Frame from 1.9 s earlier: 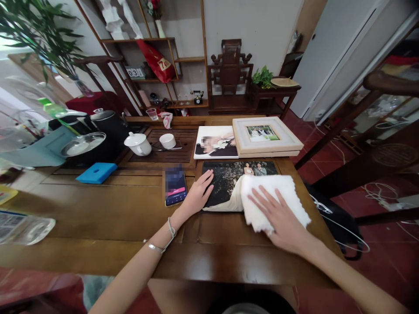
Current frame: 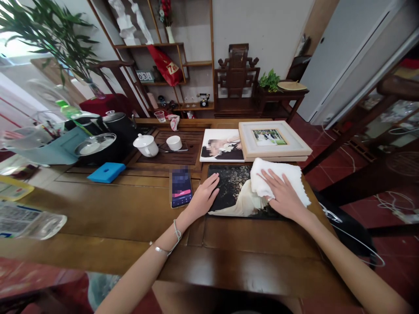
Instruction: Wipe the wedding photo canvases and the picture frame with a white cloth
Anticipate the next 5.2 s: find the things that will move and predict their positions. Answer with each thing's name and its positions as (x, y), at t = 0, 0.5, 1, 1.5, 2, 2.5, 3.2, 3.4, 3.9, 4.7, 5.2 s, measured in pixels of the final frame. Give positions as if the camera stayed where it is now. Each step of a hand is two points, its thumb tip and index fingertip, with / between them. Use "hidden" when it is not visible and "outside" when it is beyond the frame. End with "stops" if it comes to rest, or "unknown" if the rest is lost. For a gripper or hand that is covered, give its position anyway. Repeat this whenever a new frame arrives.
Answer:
white cloth: (278, 181) (275, 191) (271, 214) (257, 197) (251, 199) (265, 191) (248, 173) (253, 195) (246, 176) (248, 175) (250, 193)
right hand: (267, 194)/(256, 174) (268, 210)/(253, 185) (268, 241)/(246, 209) (241, 222)/(234, 190) (228, 218)/(231, 188) (257, 210)/(247, 188) (239, 185)/(233, 171) (240, 216)/(233, 190) (233, 190)/(230, 169) (237, 192)/(230, 171) (241, 214)/(230, 187)

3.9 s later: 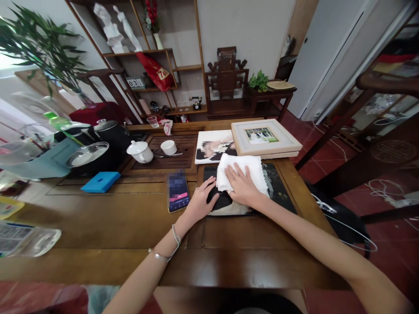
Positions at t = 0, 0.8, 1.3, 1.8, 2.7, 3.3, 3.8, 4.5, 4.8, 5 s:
white cloth: (241, 174) (242, 173) (246, 190) (255, 206) (262, 209) (271, 207) (271, 172) (250, 181) (280, 181) (273, 200)
right hand: (230, 189)/(225, 169) (233, 191)/(226, 171) (238, 213)/(226, 186) (251, 232)/(232, 201) (262, 236)/(239, 205) (272, 232)/(247, 202) (265, 186)/(252, 170) (245, 200)/(232, 178) (271, 196)/(261, 172) (260, 220)/(251, 189)

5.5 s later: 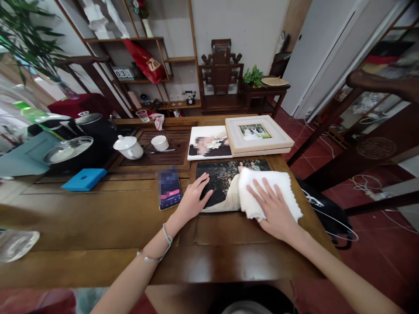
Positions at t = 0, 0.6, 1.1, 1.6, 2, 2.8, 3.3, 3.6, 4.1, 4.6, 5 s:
white cloth: (268, 194) (240, 185) (257, 175) (261, 173) (242, 170) (231, 191) (230, 175) (237, 196) (238, 173) (244, 194) (239, 179)
left hand: (211, 190)/(213, 179) (209, 191)/(213, 178) (211, 190)/(213, 178) (211, 190)/(213, 178) (211, 191)/(213, 178) (201, 183)/(208, 175) (204, 185)/(207, 172) (206, 188)/(211, 176) stops
right hand: (260, 213)/(248, 185) (230, 205)/(220, 181) (243, 187)/(238, 168) (252, 184)/(243, 166) (231, 178)/(226, 164) (216, 216)/(211, 188) (215, 188)/(211, 169) (227, 220)/(218, 192) (230, 189)/(222, 169) (237, 219)/(225, 193) (228, 199)/(221, 177)

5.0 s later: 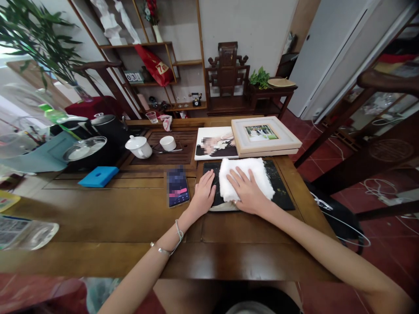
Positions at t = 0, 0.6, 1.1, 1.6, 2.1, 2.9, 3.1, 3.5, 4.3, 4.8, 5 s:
white cloth: (245, 180) (244, 173) (254, 200) (253, 188) (257, 174) (254, 171) (246, 197) (264, 173) (279, 182) (265, 190) (277, 176)
right hand: (234, 199)/(227, 177) (234, 189)/(227, 170) (249, 227)/(232, 198) (245, 211)/(232, 185) (250, 190)/(239, 172) (244, 184)/(237, 166) (240, 220)/(226, 192) (255, 188)/(245, 170) (266, 197)/(257, 176) (264, 212)/(245, 188) (264, 188)/(257, 168)

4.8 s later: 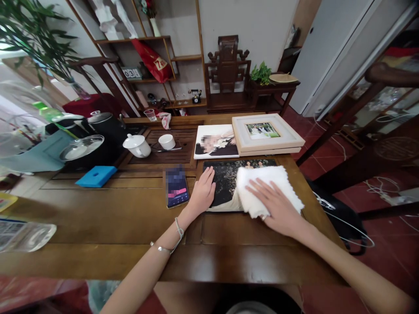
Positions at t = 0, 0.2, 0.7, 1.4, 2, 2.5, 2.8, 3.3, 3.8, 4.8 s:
white cloth: (267, 190) (279, 176) (263, 198) (252, 200) (243, 186) (287, 177) (248, 173) (242, 173) (239, 183) (258, 205)
right hand: (266, 212)/(246, 188) (266, 188)/(258, 167) (259, 221)/(241, 194) (247, 227)/(231, 198) (234, 205)/(223, 181) (276, 187)/(268, 169) (234, 172)/(237, 172) (231, 183)/(228, 171) (222, 201)/(220, 175) (253, 230)/(234, 198)

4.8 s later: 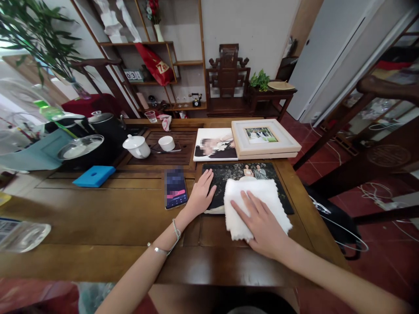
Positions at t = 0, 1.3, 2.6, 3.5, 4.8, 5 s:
white cloth: (255, 208) (256, 179) (263, 176) (268, 172) (256, 189) (249, 170)
right hand: (250, 232)/(232, 200) (250, 195)/(236, 176) (259, 191)/(243, 172) (264, 181)/(252, 161) (252, 210)/(234, 186) (240, 183)/(230, 166)

